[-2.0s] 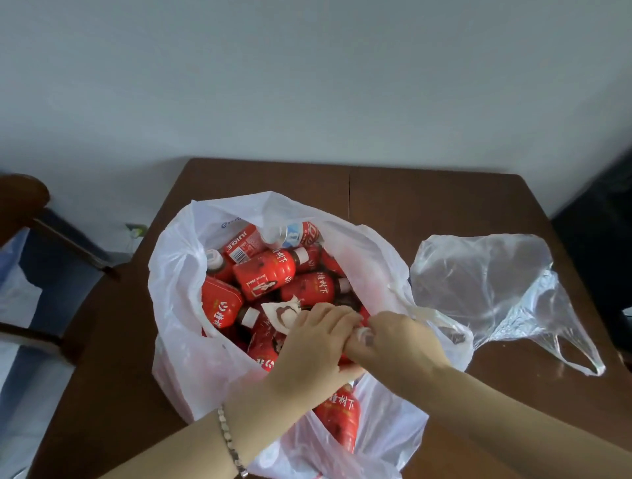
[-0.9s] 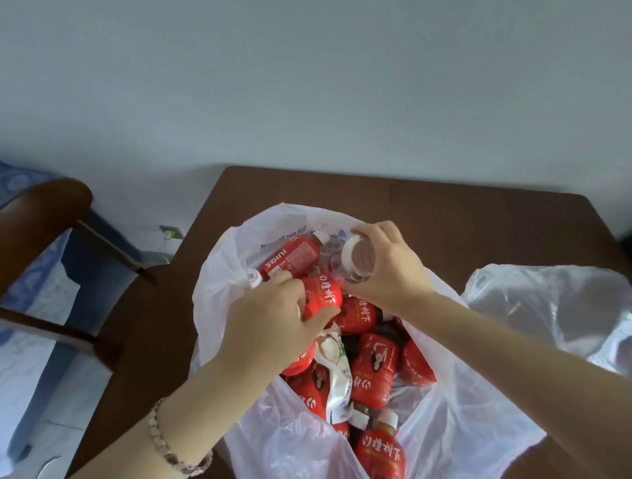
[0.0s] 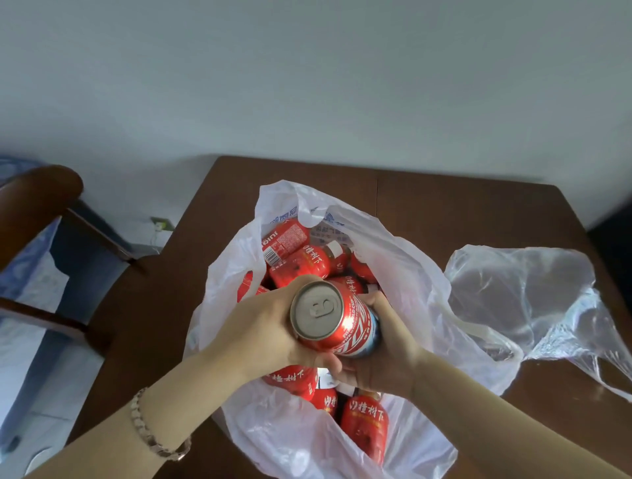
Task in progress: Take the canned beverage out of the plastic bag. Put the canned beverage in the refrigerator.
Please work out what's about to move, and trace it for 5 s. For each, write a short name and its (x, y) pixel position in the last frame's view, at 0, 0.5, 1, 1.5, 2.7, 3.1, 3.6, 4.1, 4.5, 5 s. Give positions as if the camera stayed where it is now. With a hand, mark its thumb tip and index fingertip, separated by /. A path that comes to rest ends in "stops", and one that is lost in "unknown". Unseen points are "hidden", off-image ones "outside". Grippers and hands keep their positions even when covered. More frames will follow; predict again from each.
red and blue soda can: (334, 318) (313, 300) (315, 296) (365, 286) hidden hidden hidden hidden hidden hidden
red juice bottle: (293, 377) (279, 366) (273, 364) (299, 383) hidden hidden hidden hidden hidden hidden
red juice bottle: (302, 265) (302, 265) (298, 265) (422, 290) hidden hidden hidden hidden hidden hidden
left hand: (349, 359)/(333, 283) (337, 325)/(313, 284) (336, 325)/(311, 279) (396, 329)/(351, 257) unknown
right hand: (347, 301)/(318, 331) (328, 262)/(323, 227) (325, 273)/(325, 265) (405, 250)/(421, 250) unknown

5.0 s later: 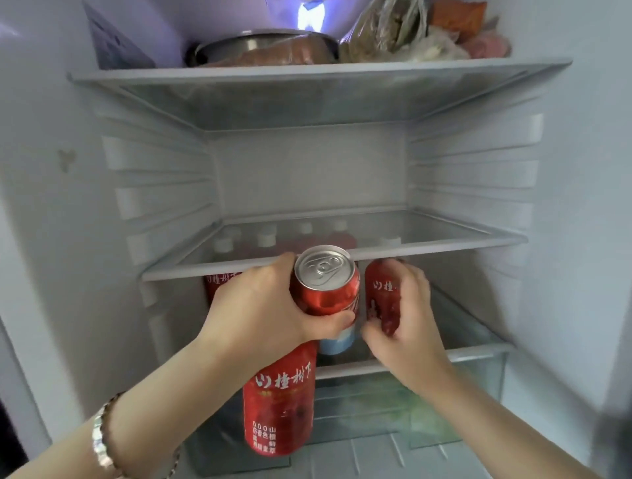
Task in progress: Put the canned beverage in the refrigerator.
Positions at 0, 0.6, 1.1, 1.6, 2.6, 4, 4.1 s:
red and blue soda can: (327, 294) (343, 327) (336, 308) (341, 304) (339, 294) (344, 265) (344, 265)
red juice bottle: (279, 395) (279, 361) (290, 333) (289, 295) (294, 284) (306, 276) (307, 275)
red juice bottle: (387, 291) (395, 296) (395, 296) (392, 288) (378, 261) (371, 257) (371, 257)
left hand: (357, 316)/(320, 262) (341, 273)/(270, 284) (313, 308)/(292, 279) (360, 310)/(314, 272) (349, 297)/(308, 256) (270, 318)/(280, 269) (262, 324)/(279, 277)
right hand: (355, 317)/(372, 260) (308, 348)/(338, 293) (303, 328)/(337, 277) (363, 310)/(398, 264) (362, 298)/(349, 282) (316, 308)/(312, 309) (313, 318)/(312, 321)

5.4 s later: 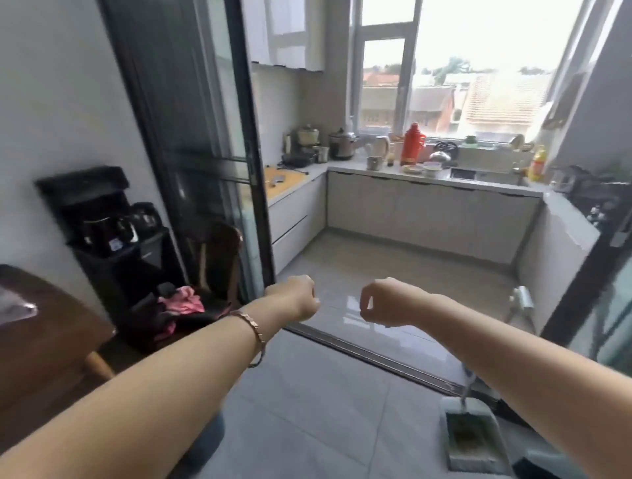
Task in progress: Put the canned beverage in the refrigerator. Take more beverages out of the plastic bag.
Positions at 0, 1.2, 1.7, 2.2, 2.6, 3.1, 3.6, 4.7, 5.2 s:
left hand: (316, 295)/(315, 297) outside outside outside outside outside outside outside outside
right hand: (370, 306)/(371, 311) outside outside outside outside outside outside outside outside

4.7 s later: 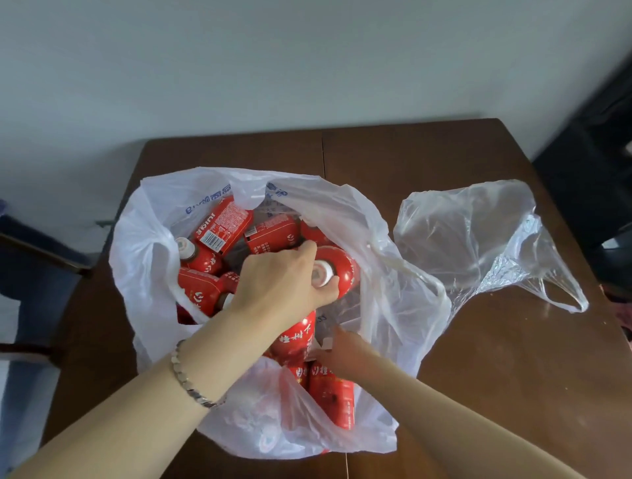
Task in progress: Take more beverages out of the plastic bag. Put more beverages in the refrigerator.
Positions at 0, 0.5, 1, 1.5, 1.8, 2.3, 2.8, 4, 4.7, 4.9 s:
red juice bottle: (293, 336) (268, 346) (320, 366) outside hidden hidden hidden hidden hidden hidden
red juice bottle: (333, 272) (313, 279) (441, 338) hidden hidden hidden hidden hidden hidden hidden
red juice bottle: (332, 390) (342, 359) (487, 385) hidden hidden hidden hidden hidden hidden hidden
left hand: (344, 268)/(315, 248) (324, 274)/(290, 251) (487, 353)/(432, 300) unknown
right hand: (310, 349)/(329, 318) (328, 336)/(339, 328) (479, 341)/(502, 341) unknown

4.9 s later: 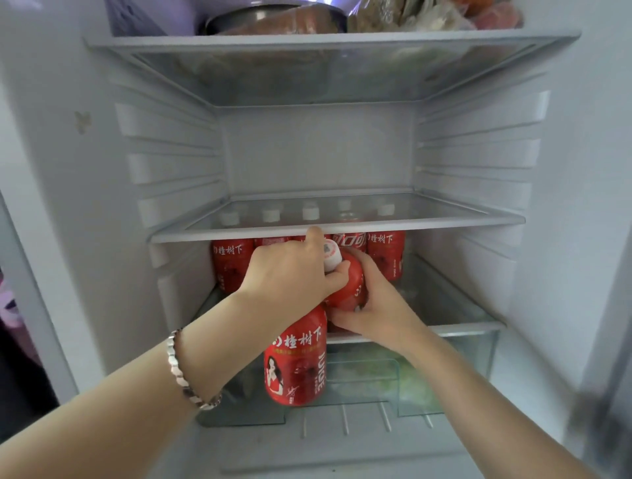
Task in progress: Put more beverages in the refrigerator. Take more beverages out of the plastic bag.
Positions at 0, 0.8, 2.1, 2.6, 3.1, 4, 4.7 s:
red juice bottle: (295, 356) (276, 311) (219, 268) (218, 265) (229, 284) hidden hidden
red juice bottle: (344, 279) (331, 303) (268, 269) (266, 271) (280, 278) hidden hidden
left hand: (351, 253)/(318, 233) (279, 221)/(267, 238) (242, 321)/(237, 266) (233, 329)/(235, 273) (176, 394)/(175, 391) unknown
right hand: (322, 319)/(335, 246) (304, 317)/(331, 265) (245, 271)/(283, 246) (272, 314)/(282, 285) (220, 394)/(220, 402) unknown

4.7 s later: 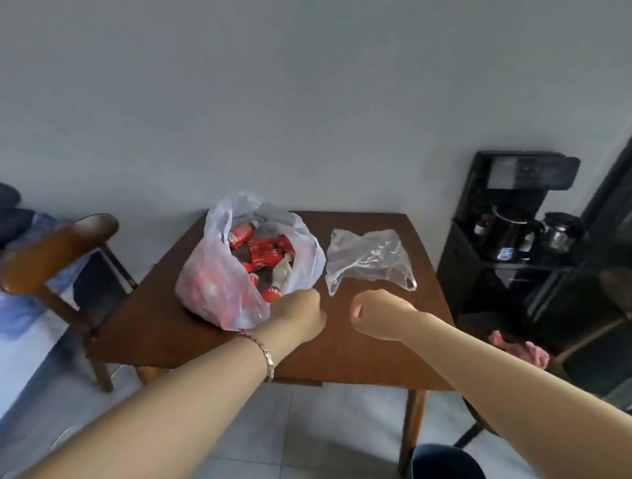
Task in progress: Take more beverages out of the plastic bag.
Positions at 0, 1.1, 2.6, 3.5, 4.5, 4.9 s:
red juice bottle: hidden (248, 286) (253, 287) (234, 289) stops
red juice bottle: (272, 293) (264, 293) (276, 280) (268, 272) stops
red juice bottle: (267, 257) (267, 257) (267, 257) (267, 257) (265, 249) (289, 247)
left hand: (321, 304)/(315, 306) (249, 281)/(254, 271) (259, 277)/(260, 272) (269, 276)/(267, 275) (269, 275)/(265, 277) (274, 277)/(266, 277)
right hand: (357, 312)/(351, 315) (261, 286)/(272, 286) (270, 283)/(279, 278) (277, 247)/(269, 249) (262, 242)/(264, 239) (280, 241)/(288, 238)

